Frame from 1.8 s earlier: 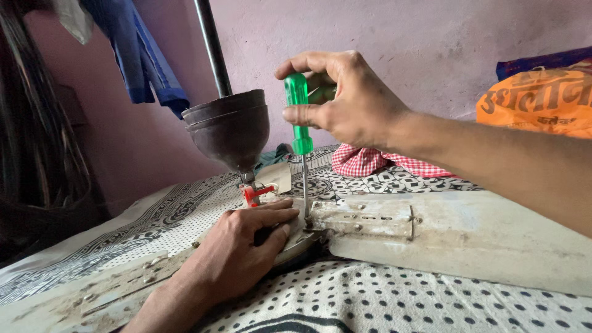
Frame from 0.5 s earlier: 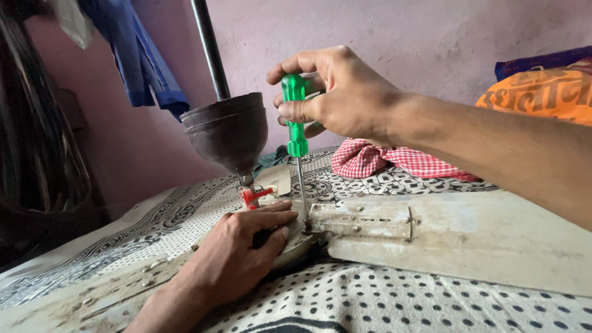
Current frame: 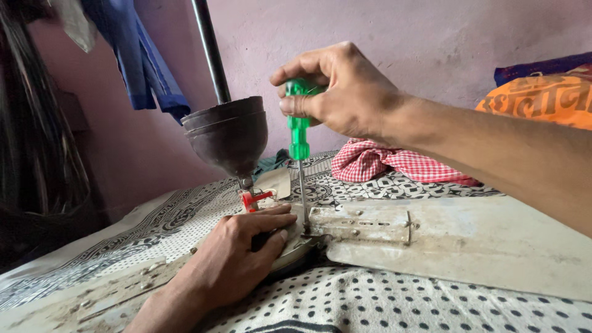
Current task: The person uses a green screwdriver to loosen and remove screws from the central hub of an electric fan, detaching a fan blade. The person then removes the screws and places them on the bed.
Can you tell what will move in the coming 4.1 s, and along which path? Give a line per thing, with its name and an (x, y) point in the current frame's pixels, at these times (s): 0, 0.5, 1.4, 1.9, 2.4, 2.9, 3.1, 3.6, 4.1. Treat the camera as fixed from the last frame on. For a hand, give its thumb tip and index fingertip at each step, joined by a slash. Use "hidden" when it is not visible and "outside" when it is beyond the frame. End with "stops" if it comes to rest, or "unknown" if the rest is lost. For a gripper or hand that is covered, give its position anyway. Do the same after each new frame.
green screwdriver: (300, 150) (297, 151) (299, 151) (304, 150) (295, 149) (300, 149) (297, 150) (299, 150) (314, 169)
right hand: (283, 109)/(276, 84) (271, 111)/(272, 81) (272, 121)/(270, 85) (282, 122)/(287, 85) (277, 126)/(282, 82) (273, 115)/(285, 75) (282, 112)/(278, 79) (283, 114)/(281, 77) (300, 142)/(287, 116)

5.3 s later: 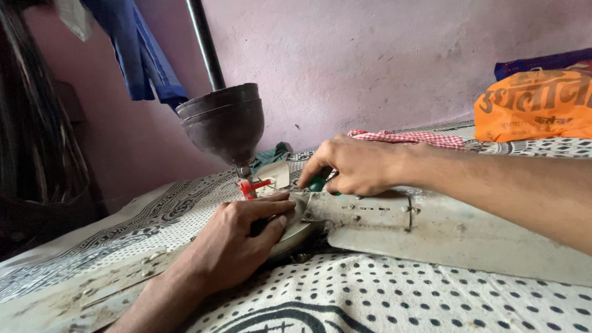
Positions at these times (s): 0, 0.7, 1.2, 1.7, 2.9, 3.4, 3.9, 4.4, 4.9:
small metal screw: hidden hidden hidden hidden hidden hidden hidden (304, 195) (320, 167)
left hand: (283, 222)/(295, 205) (284, 221)/(301, 203) (285, 221)/(298, 207) (286, 217)/(296, 211) (276, 219)/(286, 215) (275, 215)/(287, 210) (279, 217)/(286, 209) (279, 214)/(287, 200) (276, 217)/(283, 201)
right hand: (333, 187)/(303, 187) (307, 197)/(282, 187) (299, 205)/(283, 189) (306, 215)/(298, 211) (314, 243)/(302, 251) (299, 251)/(293, 214) (314, 241)/(311, 222) (318, 197)/(312, 196) (330, 163)/(321, 164)

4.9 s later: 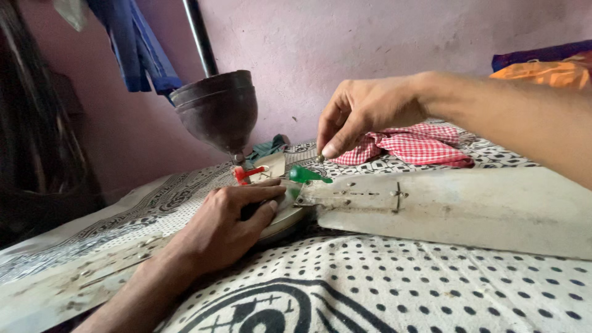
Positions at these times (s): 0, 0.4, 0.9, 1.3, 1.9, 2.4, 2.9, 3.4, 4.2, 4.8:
green screwdriver: (310, 176) (310, 176) (310, 176) (310, 176) (310, 176) (322, 180) (326, 170) (329, 182) (326, 222) (326, 222)
dusty cream fan blade: (453, 206) (453, 206) (453, 206) (453, 206) (453, 206) (453, 206) (453, 206) (453, 206) (469, 204) (457, 162)
small metal screw: (321, 158) (358, 154) hidden hidden hidden hidden hidden hidden hidden hidden
right hand: (330, 154)/(322, 156) (365, 152)/(355, 148) (372, 181)/(370, 179) (375, 183)/(373, 180) (363, 163)/(363, 163) (312, 180)/(297, 162) (327, 169)/(301, 165) (329, 182)/(303, 168) (385, 238)/(361, 181) (391, 207)/(336, 165)

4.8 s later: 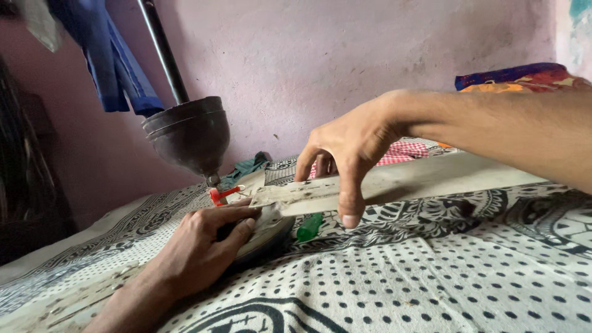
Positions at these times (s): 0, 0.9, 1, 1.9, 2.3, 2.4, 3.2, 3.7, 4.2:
dusty cream fan blade: (412, 179) (375, 177) (362, 179) (272, 240) (273, 251) (265, 259) (83, 285) (50, 300) outside
left hand: (254, 225)/(259, 210) (230, 217)/(230, 188) (205, 219)/(215, 199) (157, 213)/(181, 229) (163, 223)/(183, 237) (146, 225)/(171, 238) outside/(29, 292) outside/(24, 286) outside
right hand: (357, 222)/(309, 183) (324, 233)/(251, 205) (311, 240)/(241, 209) outside/(97, 283) outside/(84, 304) outside/(60, 305) (159, 320)/(95, 305) outside/(52, 329) outside

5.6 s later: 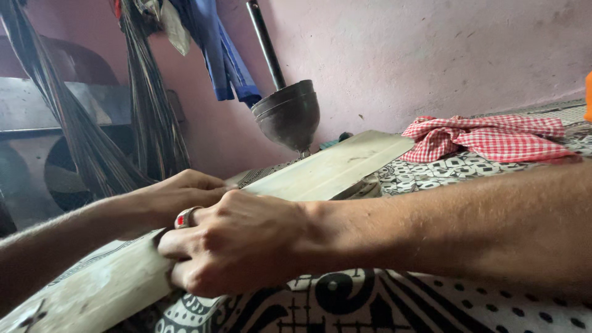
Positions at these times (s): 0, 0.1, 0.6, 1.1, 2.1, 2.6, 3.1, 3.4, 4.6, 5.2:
dusty cream fan blade: hidden hidden (191, 205) (101, 236) (174, 233) (191, 234) (195, 231) (190, 228) (235, 218) (217, 226)
left hand: (234, 191)/(245, 201) (225, 202)/(233, 207) (154, 237)/(156, 242) (96, 214)/(93, 240) (179, 195)/(179, 217) (198, 192)/(200, 208) (211, 207)/(193, 207) (216, 209)/(209, 214) (214, 227)/(206, 218) (195, 237)/(190, 224)
right hand: (193, 276)/(209, 266) (177, 284)/(195, 276) (103, 304)/(99, 304) (138, 233)/(112, 234) (180, 215)/(180, 226) (191, 225)/(187, 226) (217, 202)/(215, 206) (223, 195)/(220, 202) (244, 218)/(242, 220) (250, 217)/(252, 216)

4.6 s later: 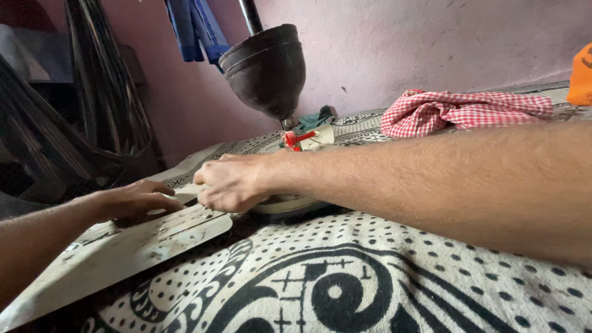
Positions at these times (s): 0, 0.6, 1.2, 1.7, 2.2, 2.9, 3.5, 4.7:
dusty cream fan blade: (180, 197) (148, 208) (131, 214) (131, 214) (131, 214) (131, 214) hidden hidden
ceiling fan body with black downrod: (287, 124) (287, 124) (287, 124) (284, 125) (285, 124) (283, 125) (279, 129) (263, 118)
left hand: (179, 206)/(172, 196) (156, 217)/(152, 202) (163, 203)/(157, 186) (208, 181)/(222, 183) (253, 181)/(253, 170) (282, 183)/(280, 165) (287, 113)/(290, 133) (277, 109)/(280, 121)
right hand: (209, 197)/(208, 199) (217, 196)/(220, 195) (206, 200)/(209, 185) (208, 191)/(218, 173) (260, 189)/(254, 175) (329, 169)/(313, 150) (343, 214)/(312, 165) (330, 190)/(292, 170)

